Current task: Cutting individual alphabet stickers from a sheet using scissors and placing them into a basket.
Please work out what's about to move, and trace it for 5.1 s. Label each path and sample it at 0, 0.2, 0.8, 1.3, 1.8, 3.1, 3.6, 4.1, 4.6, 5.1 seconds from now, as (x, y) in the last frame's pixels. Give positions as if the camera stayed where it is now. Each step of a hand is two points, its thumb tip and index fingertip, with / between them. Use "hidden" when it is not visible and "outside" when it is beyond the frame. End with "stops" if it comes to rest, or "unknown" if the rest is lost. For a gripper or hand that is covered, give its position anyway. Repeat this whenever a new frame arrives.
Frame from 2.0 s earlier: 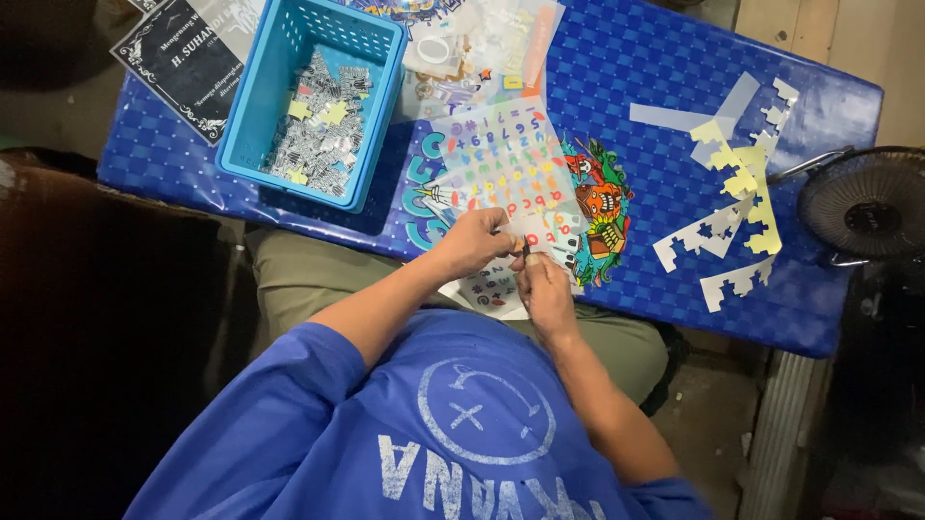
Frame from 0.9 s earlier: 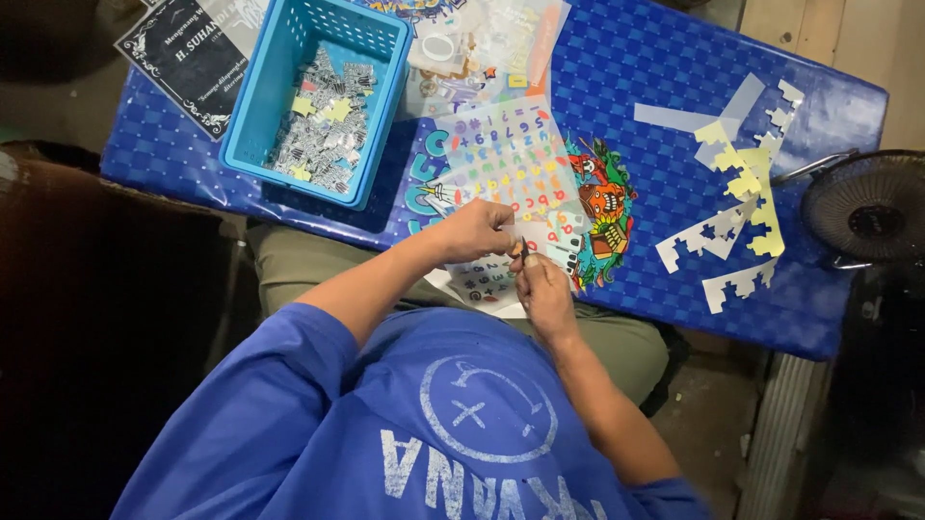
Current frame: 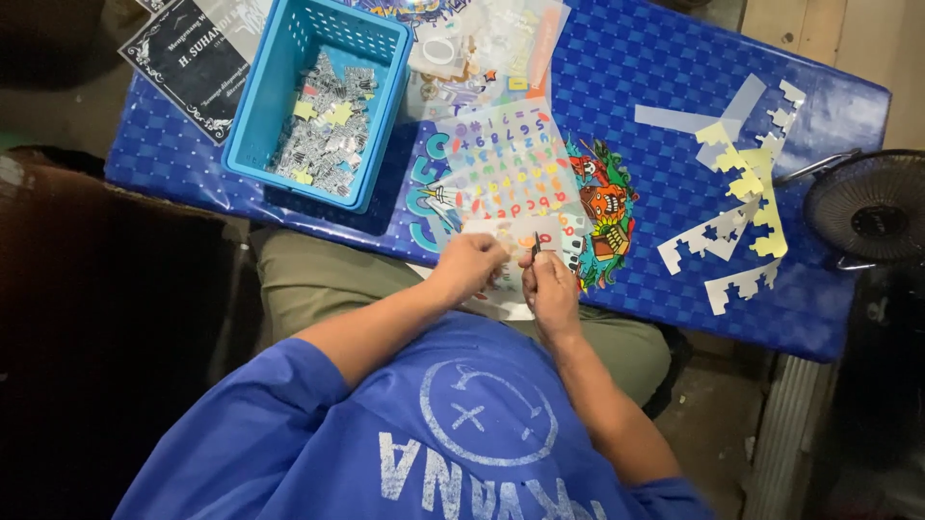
left hand: (510, 256)/(505, 268) (518, 253)/(517, 251) (514, 234)/(513, 245) (516, 234)/(514, 245) (518, 236)/(515, 248) (523, 246)/(520, 246) (518, 238)/(521, 248) stops
right hand: (540, 254)/(519, 266) (538, 254)/(518, 267) (536, 256)/(516, 266) (538, 256)/(516, 268) (538, 256)/(518, 269) (536, 256)/(524, 291) (538, 258)/(519, 271) stops

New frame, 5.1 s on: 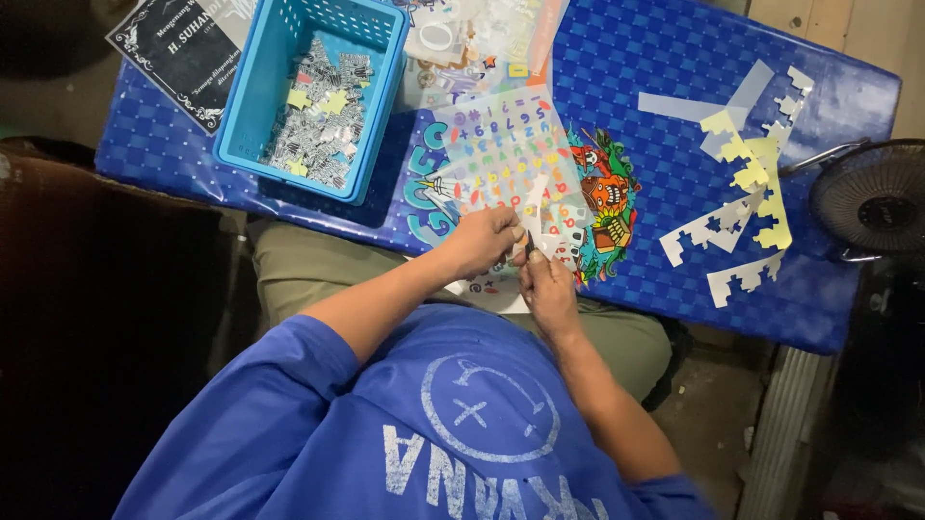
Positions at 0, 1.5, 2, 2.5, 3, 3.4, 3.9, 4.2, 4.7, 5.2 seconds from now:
small black scissors: (529, 248) hidden (522, 249) (524, 243) (516, 250) (512, 253) stops
translucent alphabet sticker sheet: (520, 243) (516, 252) (501, 256) (510, 254) stops
left hand: (517, 233)/(516, 243) (517, 238)/(531, 231) (488, 231)/(488, 218) (485, 220)/(490, 216) (498, 232)/(496, 225) (498, 234)/(501, 228) (500, 239)/(492, 240) stops
right hand: (535, 253)/(515, 263) (527, 259)/(518, 285) (520, 262)/(515, 266) (531, 254)/(510, 254) (522, 253)/(506, 279) (520, 259)/(508, 289) (517, 257)/(505, 287) (518, 260)/(504, 280) stops

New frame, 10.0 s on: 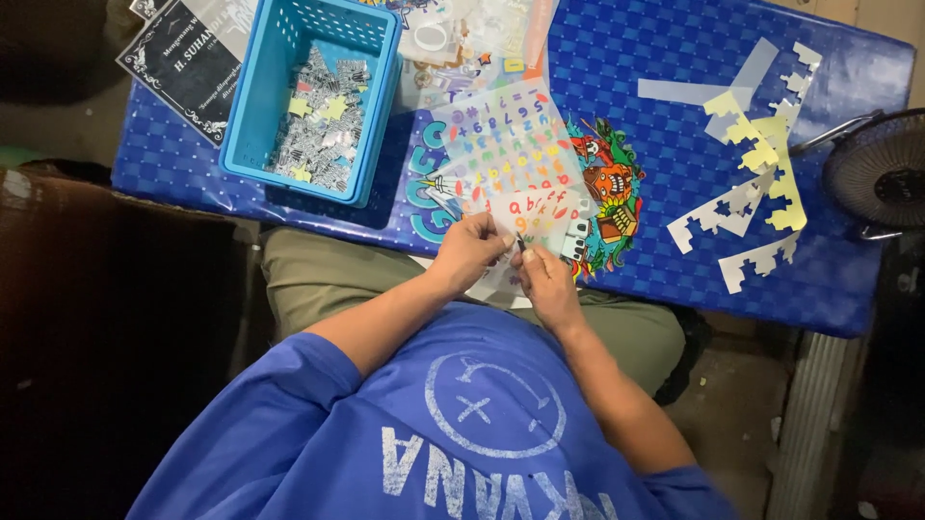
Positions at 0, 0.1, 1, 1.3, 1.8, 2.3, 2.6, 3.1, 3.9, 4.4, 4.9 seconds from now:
translucent alphabet sticker sheet: (520, 243) (520, 243) (519, 241) (519, 243) (520, 236) (521, 233) (520, 234) (519, 233) (518, 227) stops

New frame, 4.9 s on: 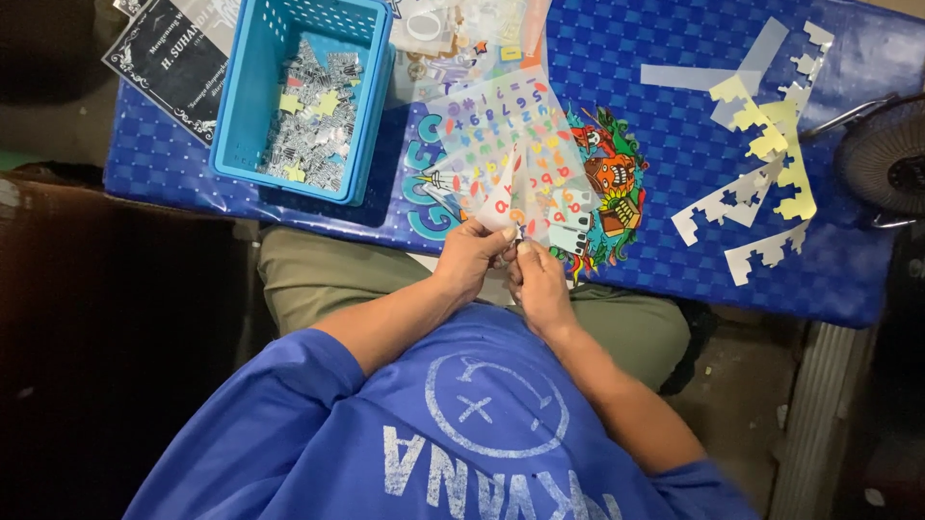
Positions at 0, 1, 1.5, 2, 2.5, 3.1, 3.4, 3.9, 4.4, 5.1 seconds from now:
left hand: (515, 233)/(512, 231) (512, 237)/(508, 232) (517, 236)/(509, 239) (511, 237)/(507, 240) (506, 234)/(502, 247) (506, 232)/(499, 243) (505, 234)/(502, 242) (505, 236)/(503, 248) (512, 235)/(505, 249) (514, 234)/(512, 241)

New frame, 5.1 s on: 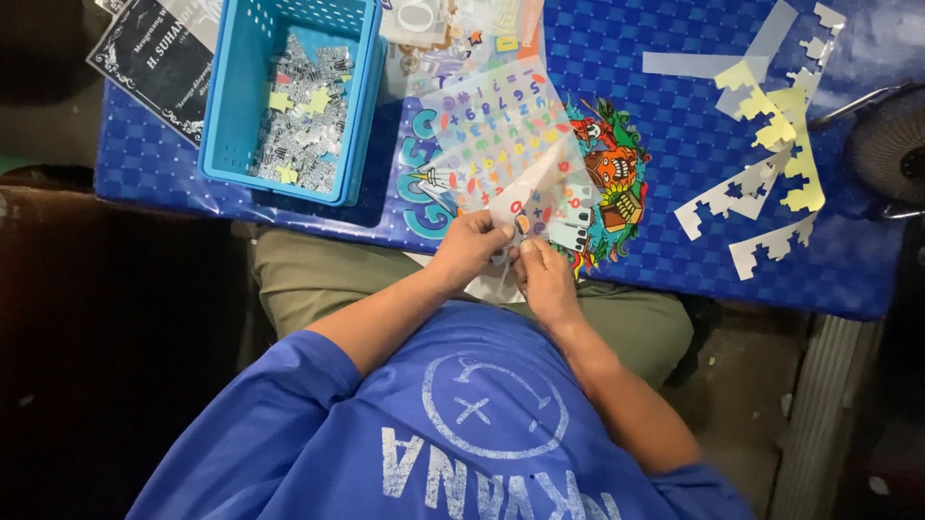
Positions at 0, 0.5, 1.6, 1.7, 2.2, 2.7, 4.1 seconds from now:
small black scissors: (520, 237) (552, 224) (576, 214) (579, 211) (559, 216) (591, 230) (586, 235)
translucent alphabet sticker sheet: (532, 215) (532, 201) (524, 189) (517, 176) stops
small orange letter sticker: hidden (509, 222) hidden hidden (524, 237) (485, 199) (323, 118)
left hand: (513, 233)/(510, 239) (505, 226)/(510, 221) (475, 190)/(470, 183) (464, 175)/(434, 161) (516, 233)/(517, 236) (480, 200)/(485, 202) (486, 244)/(488, 200)
right hand: (530, 240)/(514, 260) (537, 227)/(534, 254) (547, 213)/(553, 226) (550, 218)/(560, 220) (533, 226)/(533, 224) (573, 234)/(566, 242) (568, 240)/(561, 248)

